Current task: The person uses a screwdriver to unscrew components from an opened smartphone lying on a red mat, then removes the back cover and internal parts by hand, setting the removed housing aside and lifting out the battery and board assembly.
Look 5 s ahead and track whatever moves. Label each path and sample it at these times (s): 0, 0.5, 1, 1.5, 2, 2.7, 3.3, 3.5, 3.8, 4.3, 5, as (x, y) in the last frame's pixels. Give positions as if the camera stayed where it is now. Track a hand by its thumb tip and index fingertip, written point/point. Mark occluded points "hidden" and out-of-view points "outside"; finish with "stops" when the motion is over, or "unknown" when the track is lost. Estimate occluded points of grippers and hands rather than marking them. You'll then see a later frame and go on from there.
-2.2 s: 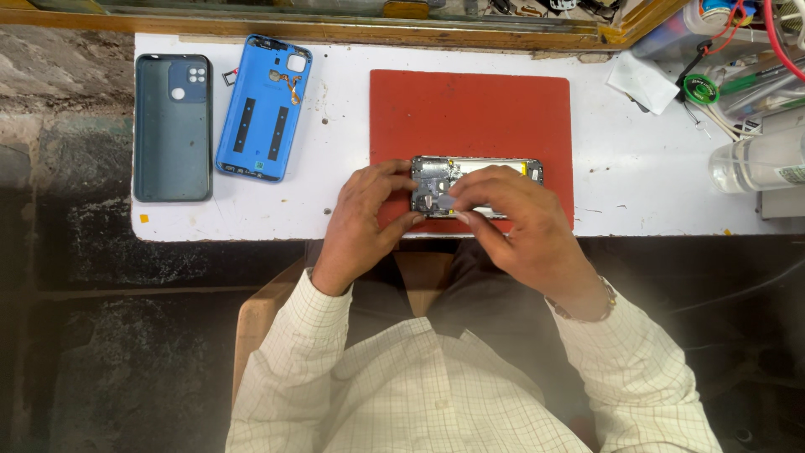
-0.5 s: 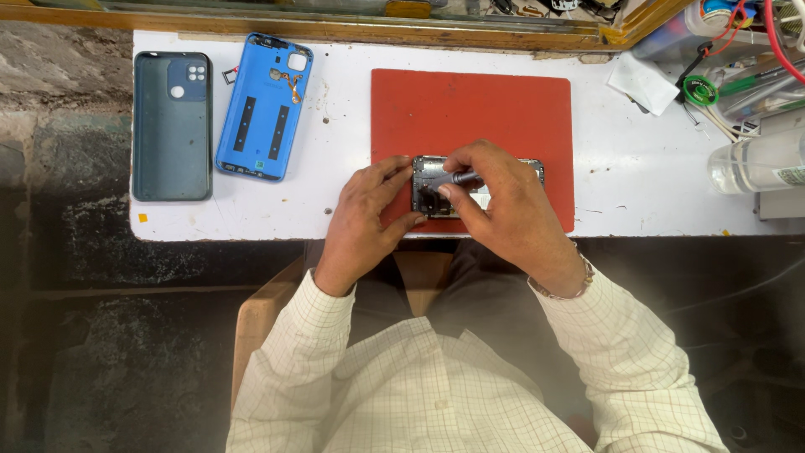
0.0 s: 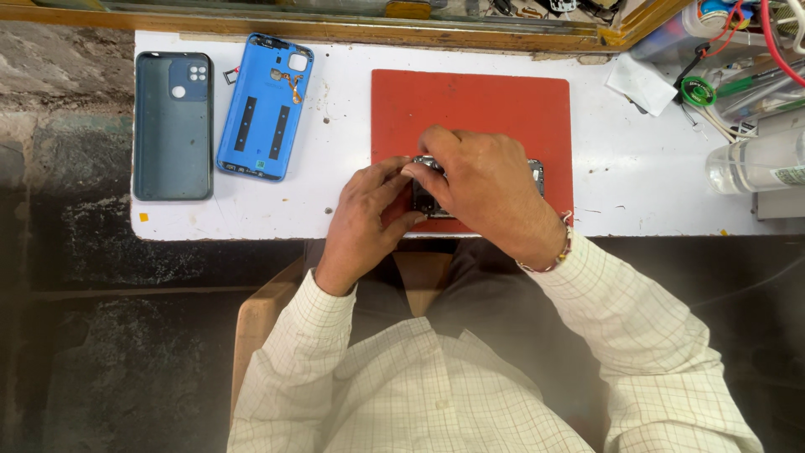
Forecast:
grey precision screwdriver: (426, 164) (423, 171) (421, 170) (430, 176) (456, 188) (454, 196) (458, 160) (457, 157) (463, 154) (488, 173) (490, 177)
left hand: (419, 219)/(411, 173) (417, 218)/(410, 177) (416, 218)/(411, 174) (418, 219)/(412, 169) (417, 211)/(410, 184) (411, 204)/(406, 195) (418, 215)/(409, 173) (419, 217)/(410, 177) (429, 226)/(402, 146) (433, 230)/(414, 140) (432, 229)/(414, 146)
right hand: (413, 171)/(434, 163) (420, 187)/(410, 171) (413, 185)/(417, 162) (420, 190)/(436, 167) (465, 199)/(459, 188) (461, 212)/(459, 196) (456, 171)/(462, 149) (454, 166)/(462, 143) (459, 163)/(468, 142) (485, 183)/(499, 163) (486, 187)/(505, 170)

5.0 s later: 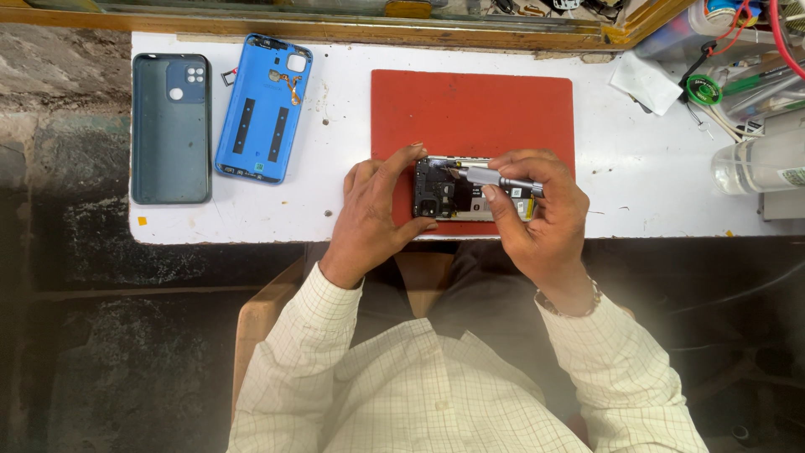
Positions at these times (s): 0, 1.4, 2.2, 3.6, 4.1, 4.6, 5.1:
grey precision screwdriver: (492, 179) (433, 136) (437, 139) (452, 178) (463, 157) (453, 147) (421, 144)
left hand: (433, 230)/(414, 147) (430, 227)/(402, 137) (407, 207)/(395, 137) (410, 188)/(404, 177) (415, 192)/(408, 168) stops
right hand: (488, 188)/(507, 171) (417, 143)/(432, 121) (425, 153)/(431, 114) (459, 192)/(461, 179) (462, 170)/(467, 150) (451, 155)/(457, 134) (411, 142)/(413, 128)

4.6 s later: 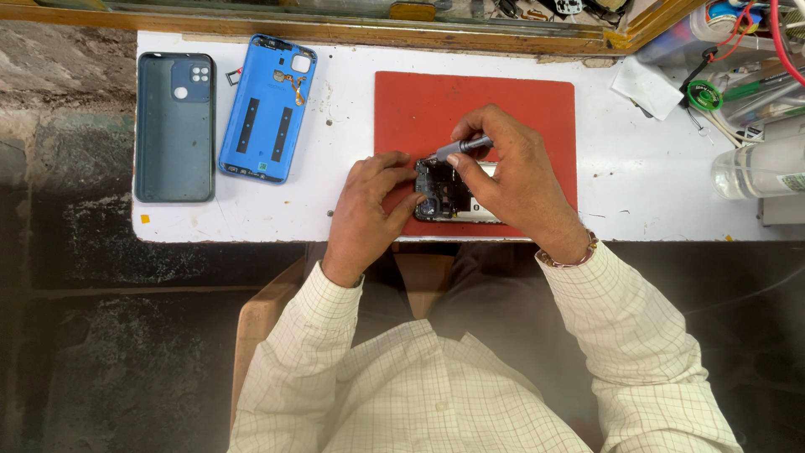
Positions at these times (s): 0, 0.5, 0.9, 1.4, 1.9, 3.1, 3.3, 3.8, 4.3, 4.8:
grey precision screwdriver: (455, 148) (424, 146) (426, 150) (427, 150) (447, 141) (466, 175) (469, 177) (623, 161) (600, 149) (609, 159)
opened smartphone: (479, 193) (475, 205) (476, 210) (472, 210) (474, 200) (479, 192) (478, 191) stops
left hand: (420, 198)/(413, 175) (418, 196)/(415, 170) (417, 196)/(413, 172) (418, 196)/(415, 171) (419, 195)/(415, 169) (409, 185)/(408, 175) (415, 187)/(413, 169) (432, 229)/(414, 146) (425, 225)/(409, 151) (426, 224)/(413, 149)
right hand: (453, 157)/(460, 137) (414, 143)/(416, 130) (409, 160)/(413, 119) (426, 149)/(418, 127) (430, 150)/(442, 128) (461, 186)/(472, 167) (466, 190)/(477, 171) (610, 168)/(634, 160) (595, 164)/(612, 159) (559, 205)/(566, 197)

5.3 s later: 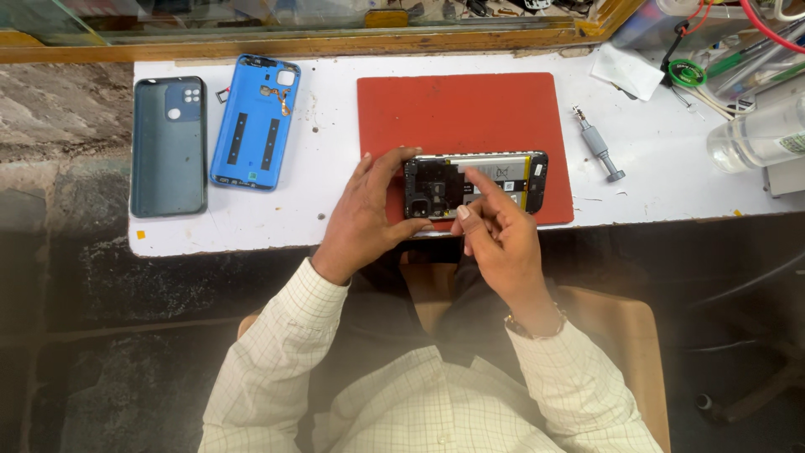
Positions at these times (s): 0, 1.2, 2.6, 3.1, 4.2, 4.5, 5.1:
opened smartphone: (475, 185) (476, 185) (478, 185) (503, 170) (473, 188) (473, 189) (480, 185)
black motherboard cover: (433, 187) (430, 187) (436, 188) (247, 70) (228, 99) stops
left hand: (426, 228)/(409, 151) (425, 229)/(413, 153) (422, 228)/(414, 154) (426, 226)/(417, 161) (417, 228)/(411, 156) (419, 228)/(421, 165) (422, 227)/(428, 171)
right hand: (463, 212)/(466, 171) (468, 218)/(461, 182) (453, 194)/(472, 174) (264, 61)/(256, 48) (540, 170)/(543, 152) (540, 166)/(540, 157) (460, 187)/(452, 179)

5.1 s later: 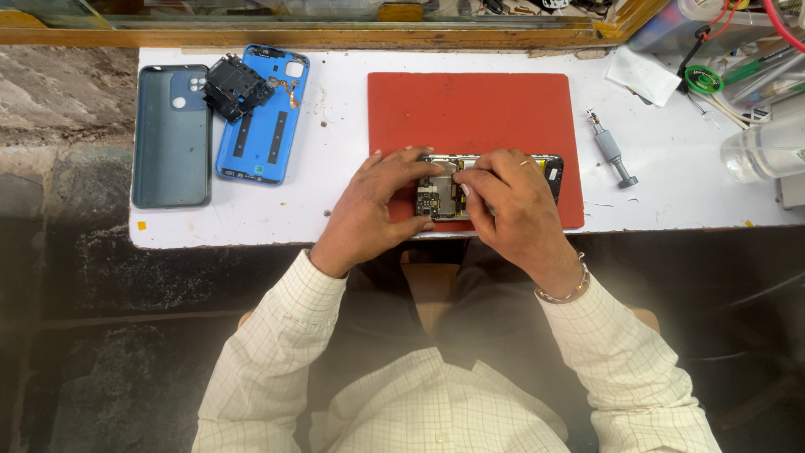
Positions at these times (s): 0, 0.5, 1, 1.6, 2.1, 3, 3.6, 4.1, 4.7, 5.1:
opened smartphone: (488, 186) (488, 187) (485, 187) (478, 187) (476, 187) (478, 187) (475, 188) stops
left hand: (428, 227)/(437, 170) (427, 227)/(434, 167) (427, 225)/(436, 170) (423, 220)/(425, 166) stops
right hand: (468, 187)/(461, 179) (466, 180)/(458, 172) (509, 167)/(502, 167) (577, 199)/(578, 188) (466, 190)/(465, 177) (567, 184)/(565, 176) (536, 201)/(547, 172) (527, 197)/(544, 180) (548, 191)/(546, 172) (551, 211)/(554, 198)

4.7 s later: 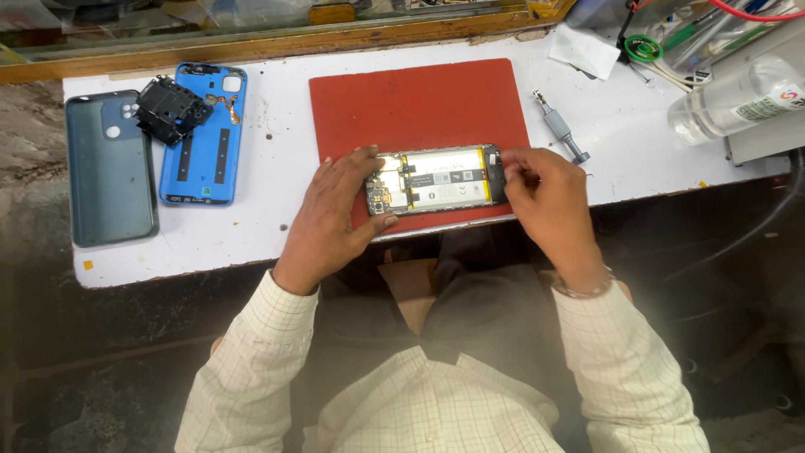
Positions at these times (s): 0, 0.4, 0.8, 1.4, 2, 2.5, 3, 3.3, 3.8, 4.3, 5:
opened smartphone: (436, 180) (433, 181) (429, 183) (421, 185) (420, 186) (420, 186) (420, 186) (421, 186) stops
thin metal tweezers: hidden hidden hidden hidden hidden hidden outside outside (699, 141) (514, 218) (515, 217)
left hand: (392, 220)/(379, 163) (388, 219)/(377, 164) (384, 221)/(371, 165) (379, 221)/(365, 166) (378, 222)/(365, 167) (378, 221)/(364, 167) (377, 222)/(363, 168) (380, 223)/(364, 168) (380, 222)/(368, 166) stops
right hand: (510, 176)/(506, 156) (513, 195)/(514, 183) (628, 151)/(633, 145) outside outside outside outside outside (713, 183)/(723, 169) (513, 239)/(509, 212) (509, 220)/(504, 203)

